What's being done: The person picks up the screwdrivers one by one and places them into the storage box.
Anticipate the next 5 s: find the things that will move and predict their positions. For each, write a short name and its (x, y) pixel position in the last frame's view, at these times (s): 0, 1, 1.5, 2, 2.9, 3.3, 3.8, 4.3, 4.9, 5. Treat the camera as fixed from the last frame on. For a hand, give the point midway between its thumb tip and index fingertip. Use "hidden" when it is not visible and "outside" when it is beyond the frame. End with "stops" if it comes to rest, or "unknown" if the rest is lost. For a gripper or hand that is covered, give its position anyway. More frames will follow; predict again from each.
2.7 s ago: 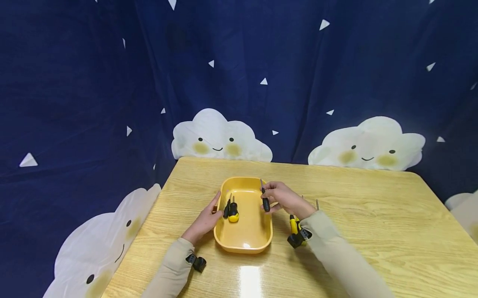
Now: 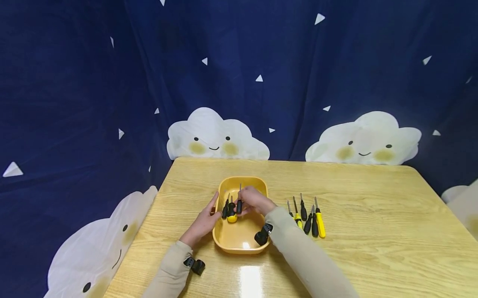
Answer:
right hand: (239, 199) (244, 204) (244, 203) (245, 197) (256, 184) (270, 181) (285, 185) (301, 193) (318, 209) (319, 212)

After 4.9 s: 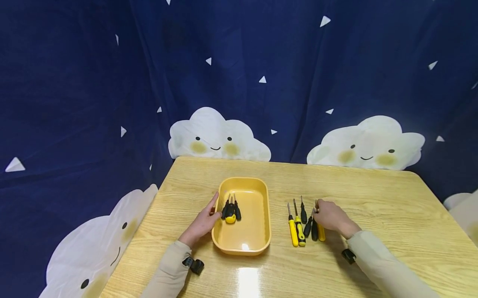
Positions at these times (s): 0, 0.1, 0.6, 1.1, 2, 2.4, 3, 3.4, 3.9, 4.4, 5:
yellow-handled screwdriver: (321, 228) (321, 228) (324, 224) (324, 225) (319, 219) (310, 215) (296, 206) (284, 200) (269, 196) (252, 192) (239, 195)
right hand: (318, 212) (319, 215) (323, 221) (324, 218) (316, 206) (308, 204) (294, 196) (283, 190) (268, 187) (252, 183) (239, 186)

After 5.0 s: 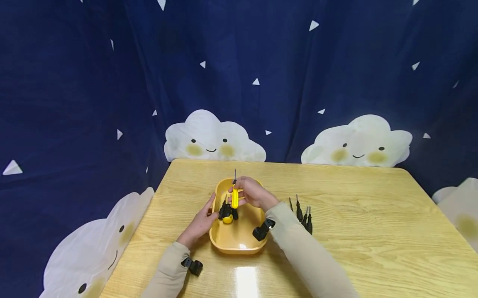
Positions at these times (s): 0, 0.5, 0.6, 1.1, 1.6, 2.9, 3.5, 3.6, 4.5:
yellow-handled screwdriver: (235, 194) (233, 196) (232, 198) (237, 203) (239, 206) (239, 211) stops
right hand: (236, 186) (234, 189) (234, 190) (236, 196) (239, 200) (241, 199) (238, 190) (240, 189) (268, 188)

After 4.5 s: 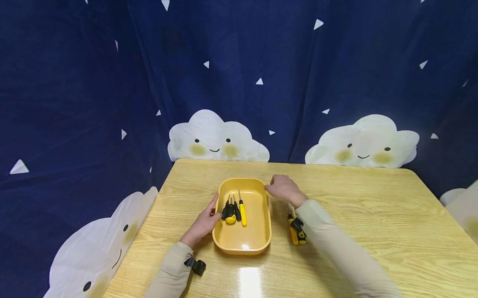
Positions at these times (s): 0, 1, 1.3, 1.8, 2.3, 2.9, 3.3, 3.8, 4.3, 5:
black-handled screwdriver: (313, 226) (313, 226) (313, 226) (313, 226) (314, 229) (316, 229) (320, 230) (324, 228) (323, 224) (314, 217)
right hand: (271, 188) (298, 194) (305, 200) (312, 211) (316, 216) (318, 223) (321, 223) (323, 223) (319, 216) (311, 207)

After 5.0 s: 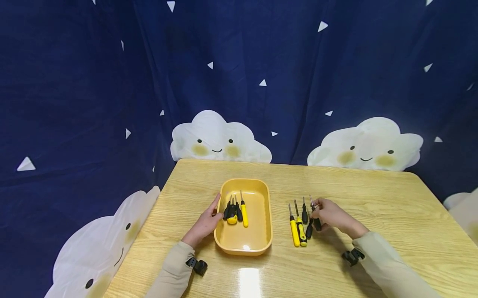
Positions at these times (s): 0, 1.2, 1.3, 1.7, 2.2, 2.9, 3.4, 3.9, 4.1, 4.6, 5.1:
black-handled screwdriver: (316, 219) (287, 203) (285, 202) (276, 198) (268, 196) (255, 191) (245, 190) (238, 194) (238, 197) (238, 205) (241, 209)
right hand: (313, 209) (286, 194) (283, 194) (274, 189) (266, 188) (253, 183) (243, 183) (236, 186) (236, 188) (237, 198) (240, 201)

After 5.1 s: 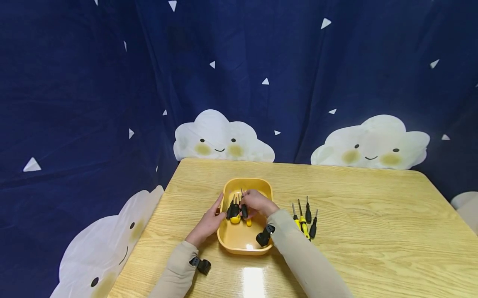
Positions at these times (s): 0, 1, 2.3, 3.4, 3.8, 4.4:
right hand: (243, 201) (243, 198) (276, 185) (306, 200) (316, 207) (320, 215)

